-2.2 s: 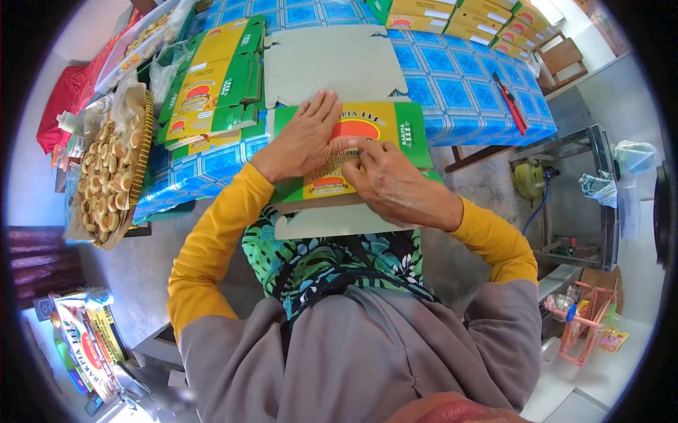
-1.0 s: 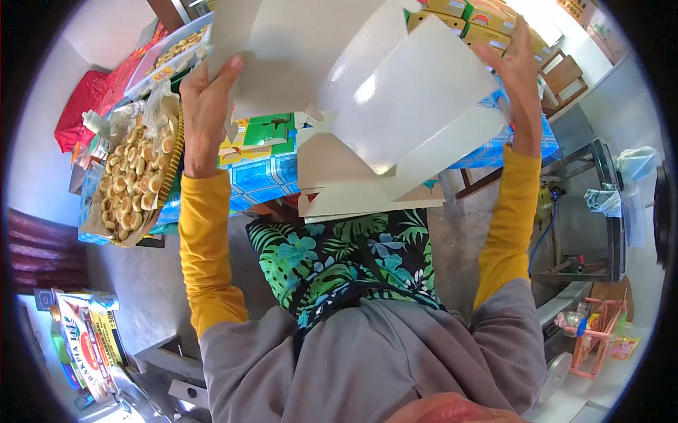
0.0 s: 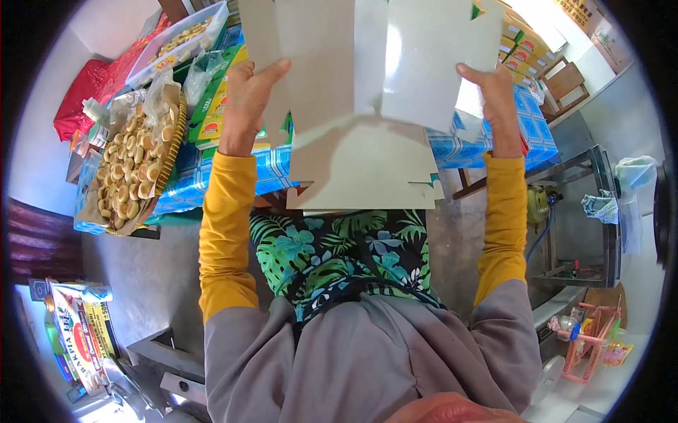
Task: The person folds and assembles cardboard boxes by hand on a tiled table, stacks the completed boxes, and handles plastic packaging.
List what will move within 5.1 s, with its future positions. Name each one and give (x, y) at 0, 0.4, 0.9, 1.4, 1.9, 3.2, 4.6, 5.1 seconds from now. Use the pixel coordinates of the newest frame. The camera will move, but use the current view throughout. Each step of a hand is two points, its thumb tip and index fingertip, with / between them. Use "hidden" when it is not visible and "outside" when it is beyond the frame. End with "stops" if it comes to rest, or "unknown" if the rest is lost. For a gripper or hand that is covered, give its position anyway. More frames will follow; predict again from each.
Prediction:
green and yellow cardboard box blank: (369, 61) (362, 122) (357, 124) (362, 130) (374, 123) (381, 132) (396, 128) (386, 124)
left hand: (290, 70)/(290, 67) (300, 126)/(297, 118) (305, 128)/(301, 121) (305, 130)/(300, 124) (323, 120)/(320, 109) (347, 89)/(339, 71) (333, 113)/(340, 92) (327, 124)/(325, 120)
right hand: (458, 69)/(464, 55) (397, 80)/(380, 57) (365, 88)/(347, 73) (373, 110)/(360, 98) (356, 88)/(331, 68) (363, 90)/(362, 79) (397, 100)/(378, 86) (350, 68)/(337, 65)

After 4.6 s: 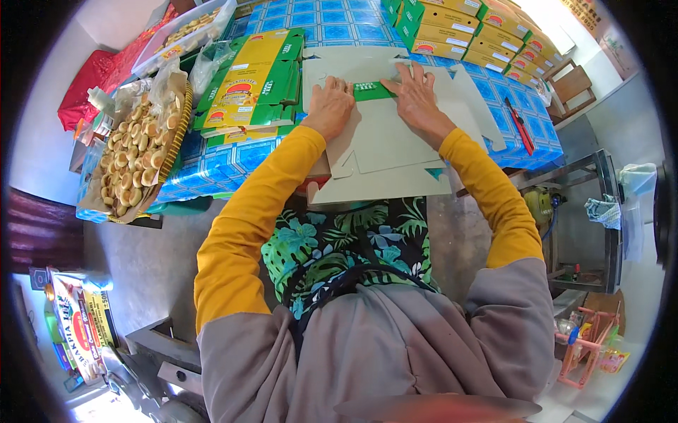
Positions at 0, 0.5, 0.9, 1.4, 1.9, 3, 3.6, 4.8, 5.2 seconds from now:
left hand: (339, 105)/(346, 84) (332, 116)/(330, 112) (337, 119)/(331, 113) (325, 112)/(326, 105) (388, 119)/(400, 114) (408, 107)/(411, 87) (442, 123)/(446, 96) (441, 129)/(443, 90) (440, 132)/(442, 92)
right hand: (403, 94)/(384, 80) (357, 61)/(344, 58) (330, 75)/(326, 71) (333, 111)/(314, 89) (430, 72)/(417, 58) (443, 112)/(440, 102) (467, 88)/(451, 75) (474, 100)/(467, 95) (471, 114)/(467, 102)

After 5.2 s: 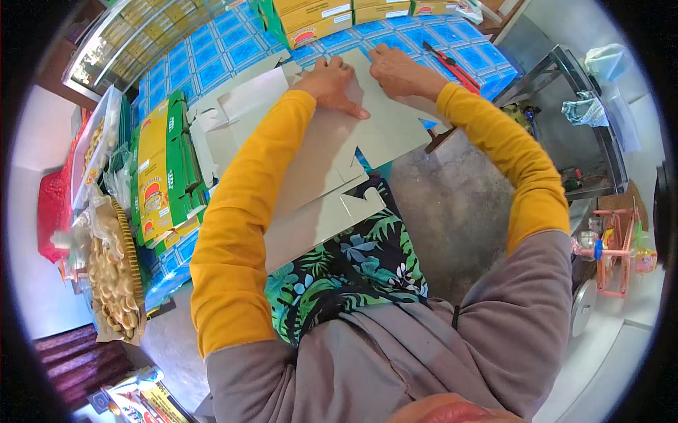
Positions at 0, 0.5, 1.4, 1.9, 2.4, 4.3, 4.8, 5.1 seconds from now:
green and yellow cardboard box blank: (323, 132) (324, 120) (312, 107) (301, 113) (303, 108) (298, 104) (290, 116) (288, 114)
left hand: (364, 119)/(350, 70) (376, 115)/(400, 105) (388, 107)/(400, 93) (385, 112)/(394, 91) (367, 116)/(360, 110) (359, 109)/(338, 88) (298, 174)/(290, 131) (293, 158)/(291, 127)
right hand: (393, 79)/(382, 67) (446, 108)/(426, 98) (405, 90)/(419, 89) (399, 91)/(417, 90) (404, 96)/(399, 88) (380, 106)/(345, 57) (338, 139)/(315, 129) (339, 127)/(316, 125)

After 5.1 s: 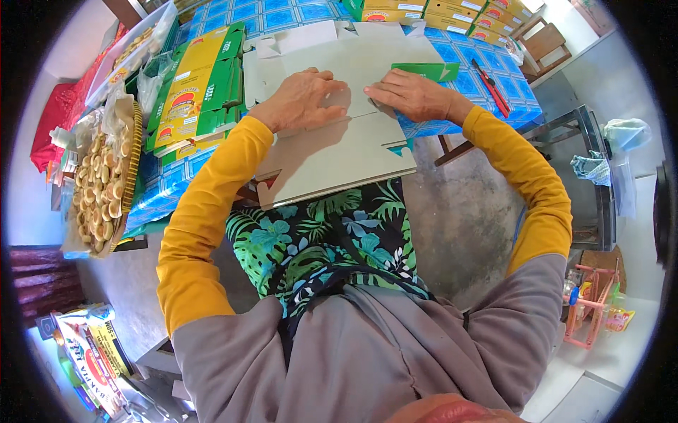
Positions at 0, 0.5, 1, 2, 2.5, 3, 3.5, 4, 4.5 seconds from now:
green and yellow cardboard box blank: (347, 72) (343, 66) (341, 70) (337, 63) (336, 62) (337, 62) (340, 64) (339, 70) (340, 74)
left hand: (339, 111)/(345, 85) (372, 109)/(374, 90) (366, 109)/(369, 88) (317, 99)/(318, 73) (312, 93)/(302, 55) (314, 95)/(304, 51) (294, 83)/(297, 57) (256, 118)/(274, 98) (282, 110)/(280, 103)
right hand: (387, 100)/(369, 90) (370, 80)/(361, 69) (382, 86)/(342, 54) (351, 79)/(349, 74) (358, 86)/(339, 64) (350, 88)/(317, 37) (318, 95)/(287, 42) (296, 106)/(286, 95) (300, 110)/(300, 97)

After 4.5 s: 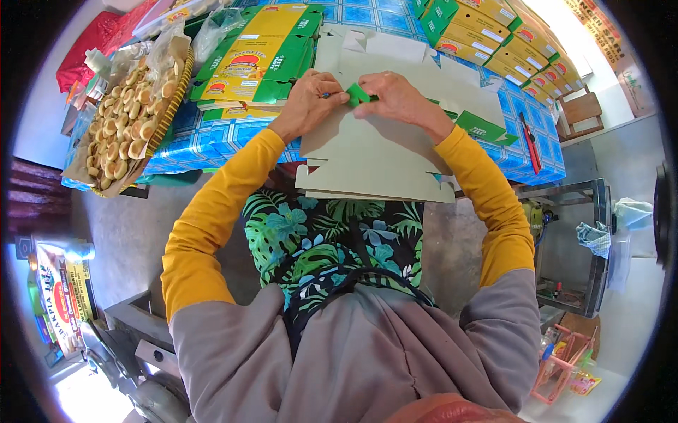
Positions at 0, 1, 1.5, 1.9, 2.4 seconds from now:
green and yellow cardboard box blank: (408, 90) (411, 87) (422, 88) (403, 80) (402, 78)
red-handled knife: (531, 145) (531, 145) (528, 130) (434, 51) (209, 143)
left hand: (343, 104)/(343, 98) (322, 95)/(317, 86) (339, 95)/(339, 83) (349, 100)/(340, 90) (349, 103)/(340, 94)
right hand: (360, 110)/(363, 99) (435, 75)/(442, 66) (518, 130)/(526, 120) (427, 47)/(418, 32) (202, 148)/(198, 139)

